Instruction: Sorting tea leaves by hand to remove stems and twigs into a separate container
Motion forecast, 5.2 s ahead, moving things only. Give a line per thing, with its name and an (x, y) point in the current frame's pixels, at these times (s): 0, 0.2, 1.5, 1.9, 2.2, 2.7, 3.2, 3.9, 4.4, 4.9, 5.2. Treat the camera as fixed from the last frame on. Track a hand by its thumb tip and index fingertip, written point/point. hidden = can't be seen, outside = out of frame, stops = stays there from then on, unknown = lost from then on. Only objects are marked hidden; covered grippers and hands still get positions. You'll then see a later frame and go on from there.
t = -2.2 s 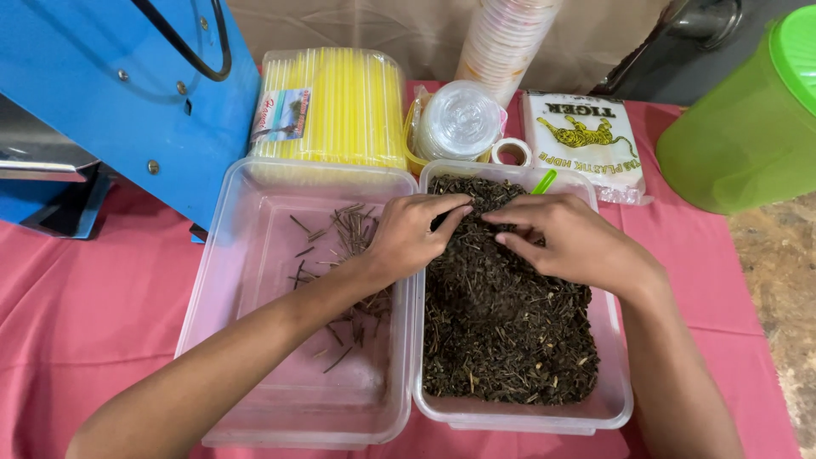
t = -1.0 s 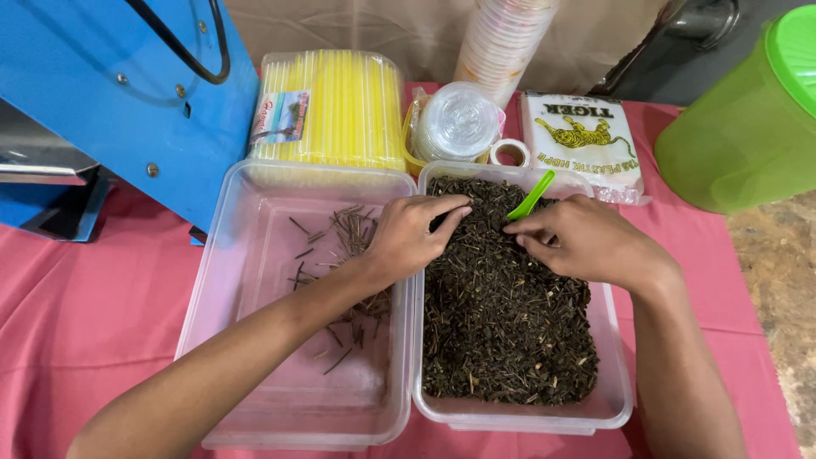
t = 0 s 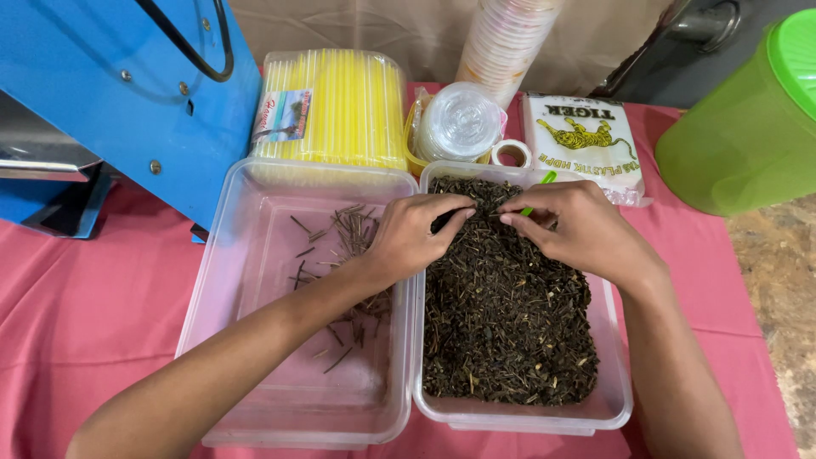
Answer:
bunch of brown tea stems: (357, 255) (357, 255) (357, 255) (357, 255) (357, 255) (357, 255) (357, 255) (357, 255) (343, 263) (340, 278) (347, 271)
left hand: (465, 210)/(476, 199) (467, 213)/(477, 202) (472, 217)/(480, 214) (468, 217)/(477, 213) (471, 219)/(477, 214) (472, 224)/(480, 223) (433, 238)/(446, 234) (316, 254)/(324, 250) (323, 249)/(336, 214) (340, 280)/(346, 249) (344, 282)/(351, 247)
right hand: (508, 221)/(499, 217) (509, 224)/(501, 217) (493, 216)/(487, 211) (488, 220)/(480, 211) (488, 220)/(479, 215) (484, 233)/(475, 213) (446, 233)/(433, 218) (321, 254)/(300, 232) (354, 265)/(337, 242) (358, 304)/(340, 255) (365, 279)/(361, 266)

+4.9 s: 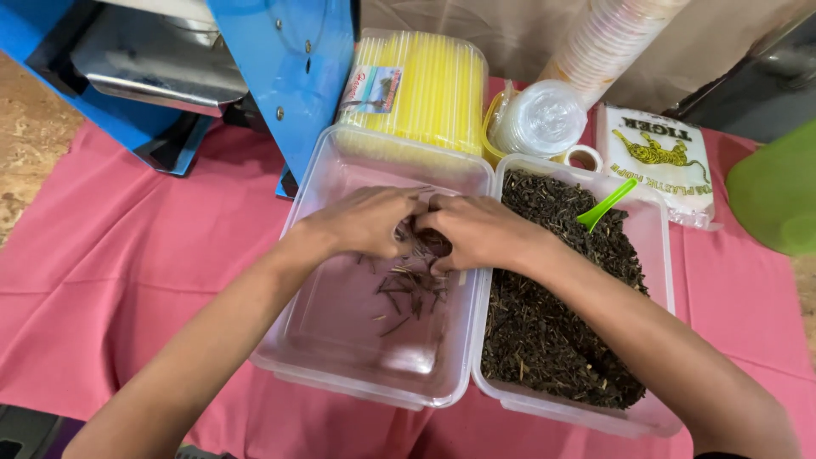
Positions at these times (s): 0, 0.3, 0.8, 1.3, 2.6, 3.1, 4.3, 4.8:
green plastic scoop: (606, 205) (606, 205) (606, 205) (606, 205) (594, 205) (628, 199) (628, 224) (594, 228)
bunch of brown tea stems: (413, 249) (418, 244) (421, 247) (434, 243) (461, 260) stops
left hand: (413, 251)/(420, 223) (415, 254)/(423, 223) (410, 246)/(410, 232) (443, 234)/(432, 233) (578, 221)/(581, 210) (572, 209)/(572, 199) (568, 227)/(571, 221) (566, 237)/(569, 229)
right hand: (430, 275)/(416, 227) (435, 255)/(430, 243) (436, 246)/(442, 243) (454, 245)/(451, 239) (605, 206)/(608, 200) (652, 185)/(657, 179) (656, 202)/(658, 205) (614, 210)/(623, 208)

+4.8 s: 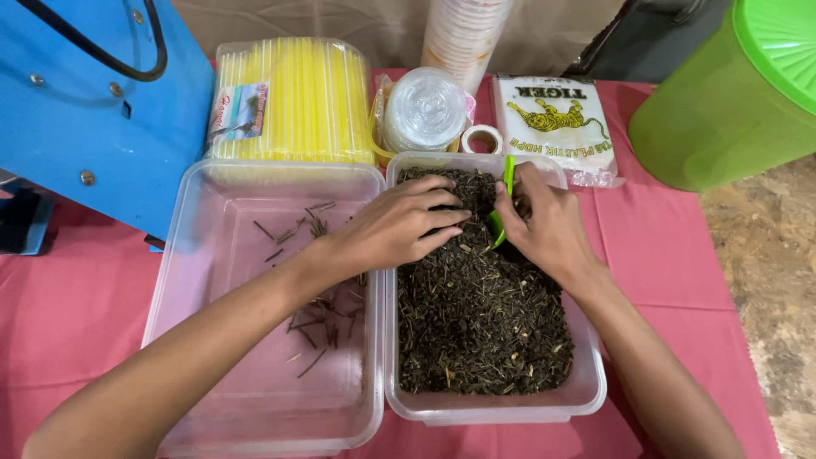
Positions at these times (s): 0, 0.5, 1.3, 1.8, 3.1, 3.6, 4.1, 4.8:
green plastic scoop: (504, 207) (500, 195) (522, 195) (518, 197) (519, 191) (525, 181) (513, 184) (513, 210)
right hand: (502, 192)/(510, 189) (503, 192)/(514, 184) (549, 185)/(562, 184) (536, 174)/(547, 172) (515, 183)/(519, 191) (527, 169)/(530, 170) (508, 193)/(507, 187) (509, 208)/(502, 192)

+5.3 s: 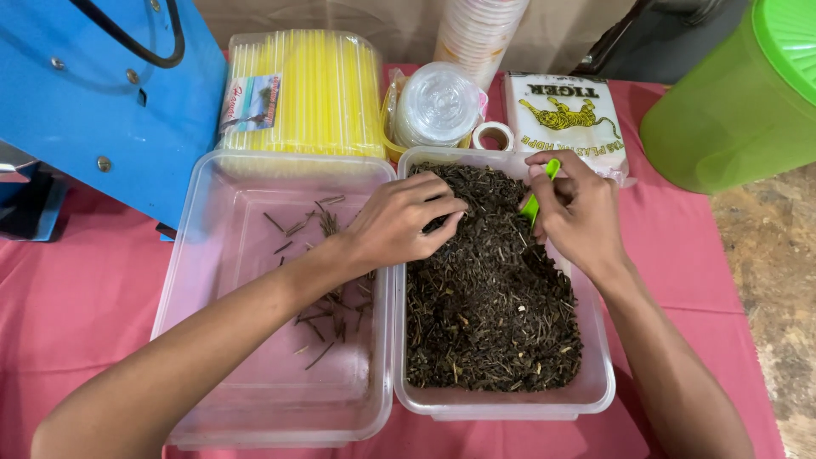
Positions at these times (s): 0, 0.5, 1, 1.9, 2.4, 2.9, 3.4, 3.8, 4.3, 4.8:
green plastic scoop: (538, 191) (520, 190) (551, 232) (533, 224) stops
left hand: (458, 216)/(465, 211) (448, 199)/(464, 191) (451, 196)/(451, 198) (452, 203)/(456, 200) (450, 202)/(465, 196) (451, 204)/(469, 198) (453, 206)/(469, 201) (454, 206)/(466, 202) stops
right hand: (534, 174)/(521, 164) (537, 183)/(536, 166) (551, 190)/(549, 166) (542, 348)/(525, 283) (499, 251)/(486, 226) (501, 211)/(495, 194) (512, 228)/(506, 219) (503, 231)/(499, 220) (484, 217)/(481, 200) (492, 219)/(484, 199)

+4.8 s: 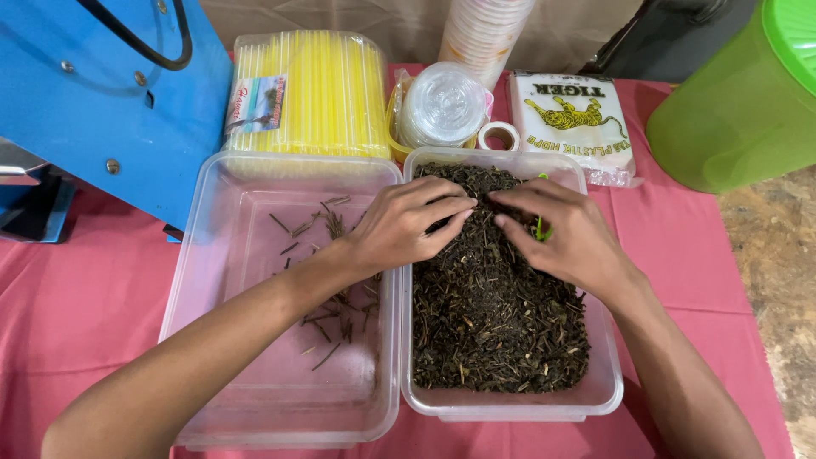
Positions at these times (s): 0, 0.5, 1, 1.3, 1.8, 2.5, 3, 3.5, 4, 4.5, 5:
left hand: (464, 213)/(472, 209) (464, 213)/(473, 210) (467, 220)/(479, 212) (469, 227)/(478, 221) (467, 222)/(479, 217) (461, 215)/(474, 207) (462, 205)/(469, 199) (449, 185)/(457, 180) (450, 180)/(460, 171) (452, 193)/(461, 186) (460, 196)/(469, 190)
right hand: (500, 220)/(492, 201) (497, 234)/(492, 221) (498, 225)/(496, 218) (497, 230)/(491, 223) (523, 208)/(517, 191) (529, 242)/(512, 224) (508, 221)/(480, 199) (501, 204)/(485, 200) (462, 199)/(461, 191) (472, 198)/(464, 189) (476, 203)/(468, 183)

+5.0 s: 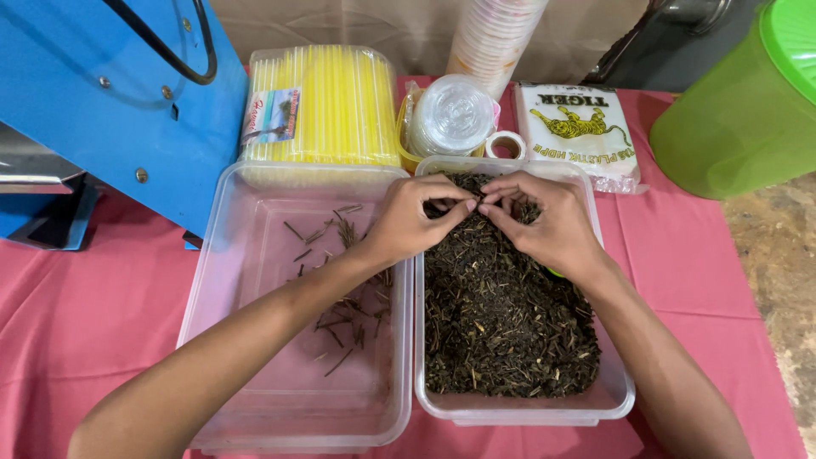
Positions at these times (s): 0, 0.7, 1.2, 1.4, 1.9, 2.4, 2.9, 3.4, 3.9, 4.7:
right hand: (488, 209)/(480, 190) (489, 207)/(480, 186) (487, 210)/(482, 201) (490, 208)/(480, 193) (488, 208)/(481, 199) (488, 211)/(474, 201) (489, 209)/(477, 200) (489, 209)/(480, 196) (503, 251)/(493, 234) (482, 240)/(472, 214)

